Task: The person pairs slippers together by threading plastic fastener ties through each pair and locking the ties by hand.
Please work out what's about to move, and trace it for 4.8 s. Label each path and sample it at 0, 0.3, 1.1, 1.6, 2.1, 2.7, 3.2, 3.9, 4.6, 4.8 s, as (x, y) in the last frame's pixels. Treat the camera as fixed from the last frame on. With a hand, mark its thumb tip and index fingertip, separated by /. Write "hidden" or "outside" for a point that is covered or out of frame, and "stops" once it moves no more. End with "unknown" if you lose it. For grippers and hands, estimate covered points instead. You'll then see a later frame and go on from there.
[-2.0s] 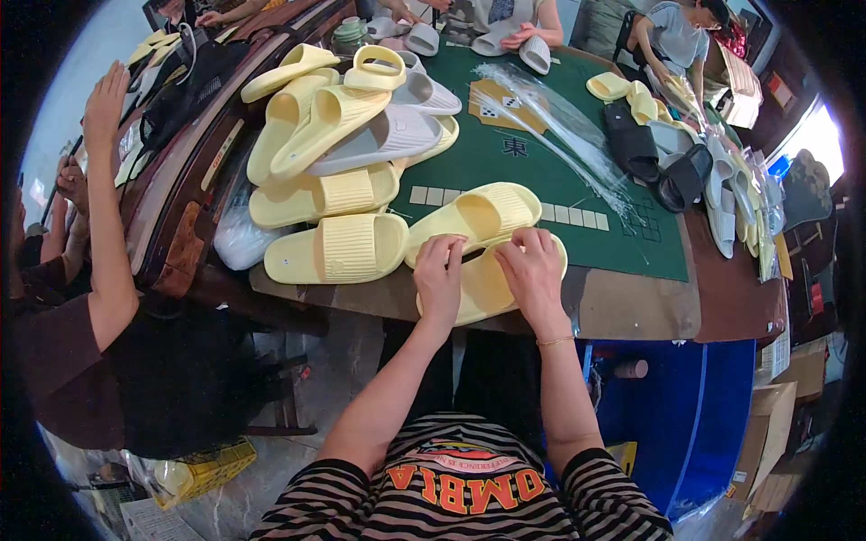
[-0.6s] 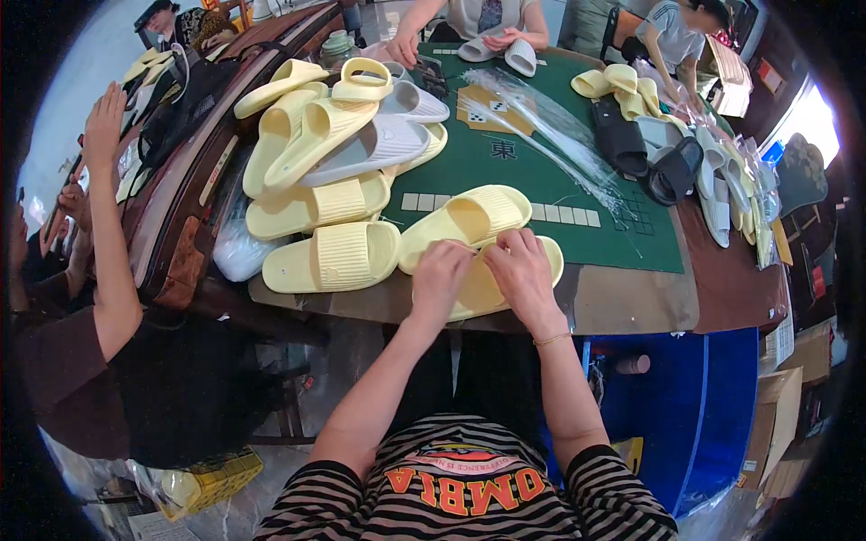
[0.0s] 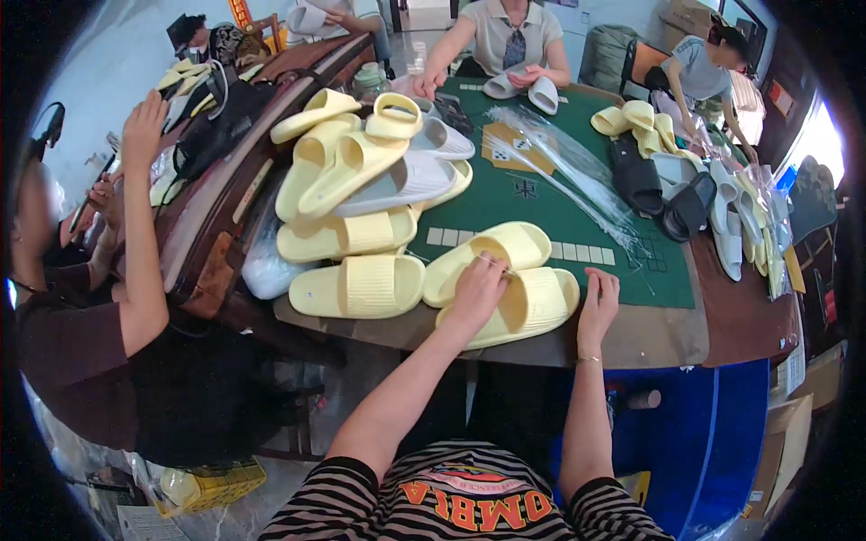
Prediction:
pair of yellow slippers: (501, 284) (518, 246) (301, 153) (320, 284) (327, 266) (334, 245) stops
left hand: (507, 281)/(504, 267) (484, 248)/(479, 237) (271, 161)/(264, 150) (289, 309)/(287, 304) (320, 277)/(319, 269) (320, 265)/(321, 238) (296, 315)/(289, 301) (502, 334)/(507, 320) (500, 351)/(508, 333) (499, 352)/(507, 334)
right hand: (595, 276)/(590, 272) (597, 281)/(591, 278) (580, 282)/(576, 280) (582, 282)/(577, 283) (582, 282)/(577, 283) (581, 282)/(576, 282) (578, 286)/(573, 273) (685, 236)/(684, 231) (679, 187)/(680, 185) (674, 187)/(672, 169)

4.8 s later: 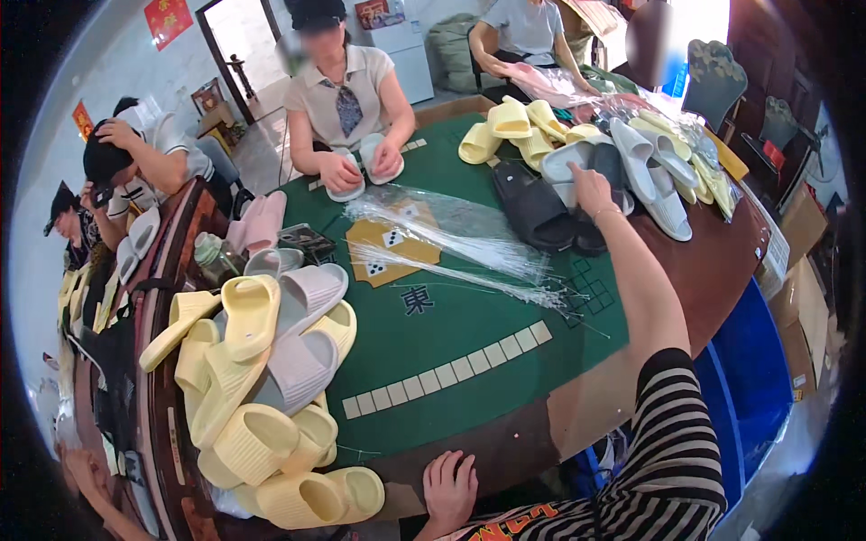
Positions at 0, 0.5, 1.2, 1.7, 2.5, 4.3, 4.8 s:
black slipper: (604, 192) (569, 183) (471, 396) (479, 377) (445, 419) (439, 427) (430, 425)
black slipper with size sticker: (532, 204) (526, 206) (460, 451) (465, 430) (488, 456) stops
left hand: (472, 473)/(470, 458) (476, 470)/(473, 456) (437, 466)/(427, 453) (468, 409)/(474, 388) (460, 453)/(457, 440) (474, 447)/(472, 435) (491, 399)/(486, 397)
right hand: (579, 182)/(569, 162) (555, 187)/(540, 182) (503, 370)/(482, 360) (668, 303)/(663, 291) (537, 413)/(539, 407) (523, 378)/(518, 379) (519, 397)/(522, 390)

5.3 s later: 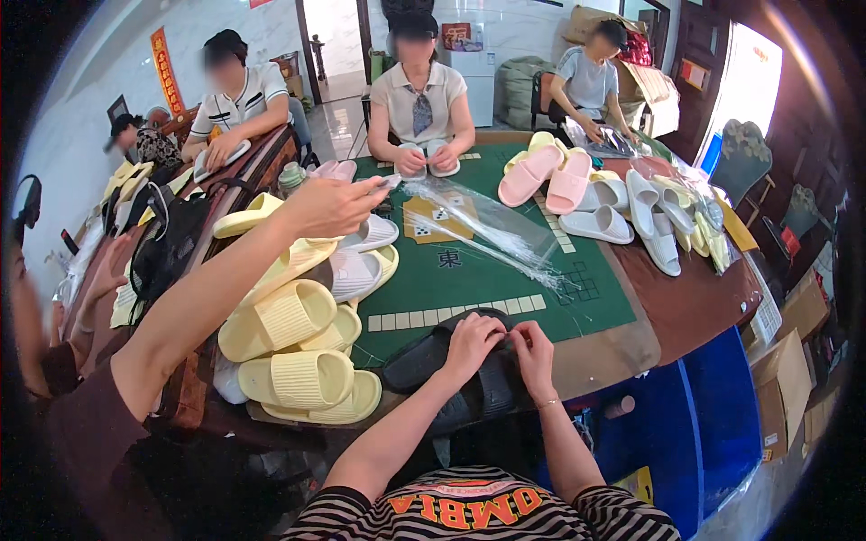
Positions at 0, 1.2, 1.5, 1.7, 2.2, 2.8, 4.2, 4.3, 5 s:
black slipper: (436, 349) (441, 356) (436, 350) (438, 352) (439, 353) (437, 349) (446, 356) (450, 353) (404, 403)
black slipper with size sticker: (476, 390) (486, 393) (477, 396) (477, 397) (471, 400) (475, 392) (494, 404) (500, 406) (467, 408)
clear plastic fastener tie: (507, 334) (501, 332) (500, 331) (501, 332) (503, 336) (490, 334) (512, 330) (517, 321) (425, 349)
left hand: (502, 336)/(500, 333) (501, 335)/(496, 332) (495, 334)/(492, 332) (495, 336)/(492, 333) (491, 337)/(488, 334) (484, 338)/(482, 333) (508, 333)/(505, 333) (513, 330)/(509, 327) (431, 369)/(419, 356)
right hand: (514, 332)/(516, 331) (522, 328)/(522, 330) (505, 329)/(508, 329) (509, 329)/(511, 329) (521, 329)/(521, 330) (494, 334)/(497, 334) (520, 323)/(521, 324) (524, 315)/(524, 317) (420, 333)/(423, 334)

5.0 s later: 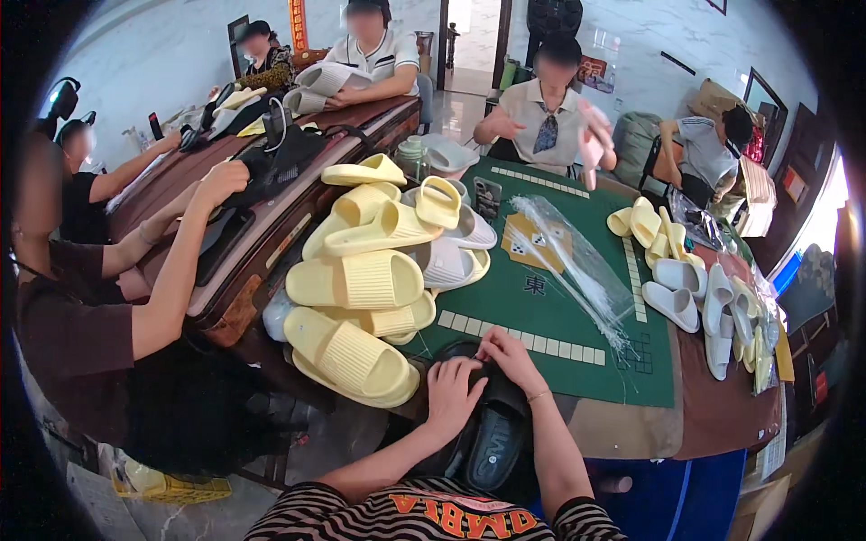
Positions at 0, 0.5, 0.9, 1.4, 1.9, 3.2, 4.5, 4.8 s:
black slipper: (444, 403) (440, 412) (447, 411) (443, 414) (444, 414) (448, 415) (461, 376) (466, 382)
black slipper with size sticker: (499, 430) (495, 426) (491, 429) (491, 429) (491, 429) (495, 426) (520, 385) (520, 385)
clear plastic fastener tie: (484, 360) (499, 350) (500, 353) (499, 352) (501, 353) hidden (492, 421) (487, 423)
left hand: (483, 381)/(477, 364) (485, 358)/(483, 356) (489, 358)/(486, 355) (488, 358)/(485, 355) (488, 358)/(485, 355) (481, 354)/(482, 350) (484, 393)/(494, 372) (465, 417)/(481, 411)
right hand: (485, 343)/(487, 345) (508, 349)/(514, 346) (510, 350)/(513, 349) (511, 349)/(514, 348) (522, 345)/(523, 346) (481, 411)/(488, 386) (502, 430)/(492, 432) (498, 439)/(488, 438)

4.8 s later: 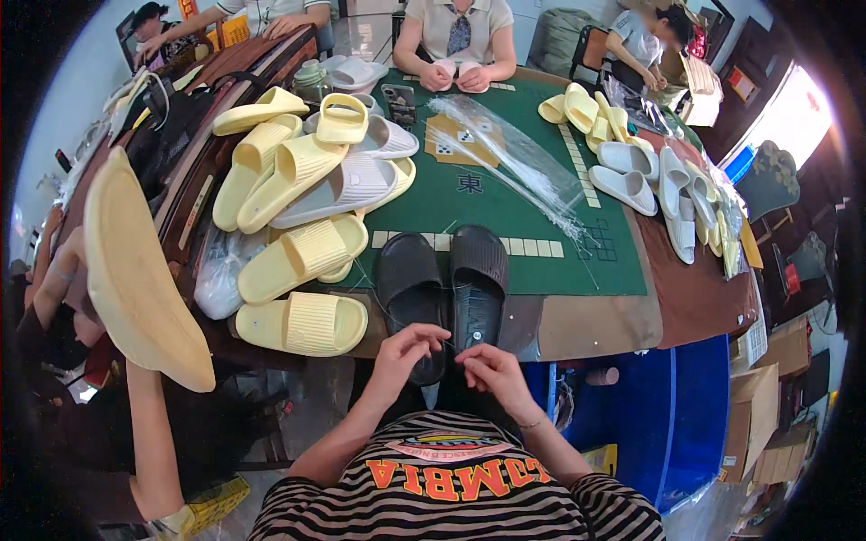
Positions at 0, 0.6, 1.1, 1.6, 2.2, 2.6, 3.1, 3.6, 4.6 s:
clear plastic fastener tie: (452, 345) (457, 291) (512, 396) (461, 368) (463, 353) hidden hidden hidden hidden
clear plastic fastener tie: (448, 230) (448, 230) (448, 230) (448, 230) (415, 236) (425, 226) (469, 231) stops
left hand: (426, 343)/(441, 333) (377, 305)/(379, 293) (430, 356)/(425, 351) (391, 308)/(390, 298) (402, 249)/(397, 245) (416, 207)/(415, 204) (466, 231)/(466, 232) stops
right hand: (468, 360)/(457, 360) (530, 349)/(530, 350) (539, 396)/(539, 395) (477, 376)/(483, 376) (478, 368)/(486, 365) (539, 334)/(542, 334) (499, 316)/(497, 303) (474, 318)/(473, 303) (481, 287)/(475, 286)

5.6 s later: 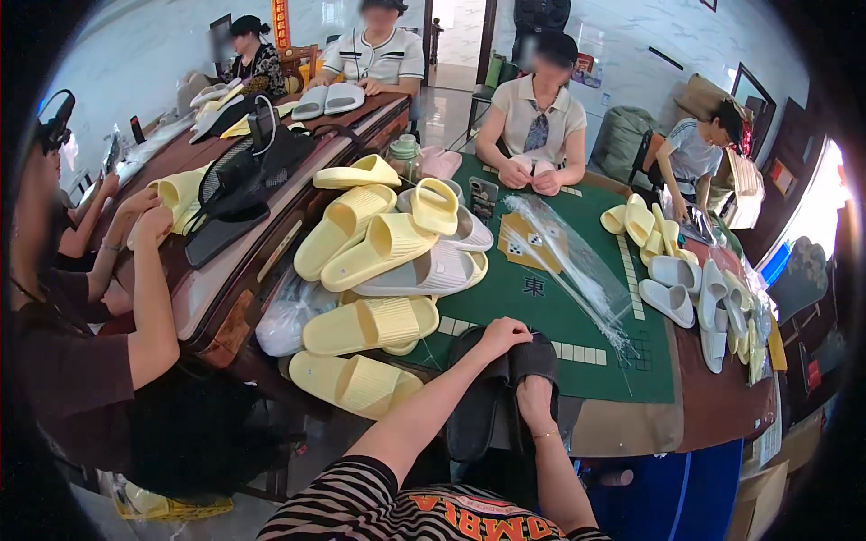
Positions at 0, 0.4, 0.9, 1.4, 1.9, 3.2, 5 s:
black slipper with size sticker: (533, 385) (534, 384) (527, 392) (527, 392) (527, 391) (529, 391) (511, 422)
clear plastic fastener tie: (529, 329) (523, 323) (517, 320) (505, 317) (508, 326) (553, 327) (537, 348)
left hand: (530, 337)/(527, 336) (523, 323)/(519, 327) (515, 316)/(513, 318) (501, 308)/(504, 311) (492, 316)/(496, 317) (486, 398)/(480, 377) (533, 354)/(533, 345)
right hand: (524, 379)/(524, 378) (528, 382)/(529, 379) (519, 333)/(522, 332) (526, 323)/(524, 325) (542, 316)/(535, 320) (549, 342)/(547, 341) (540, 350)/(544, 349)

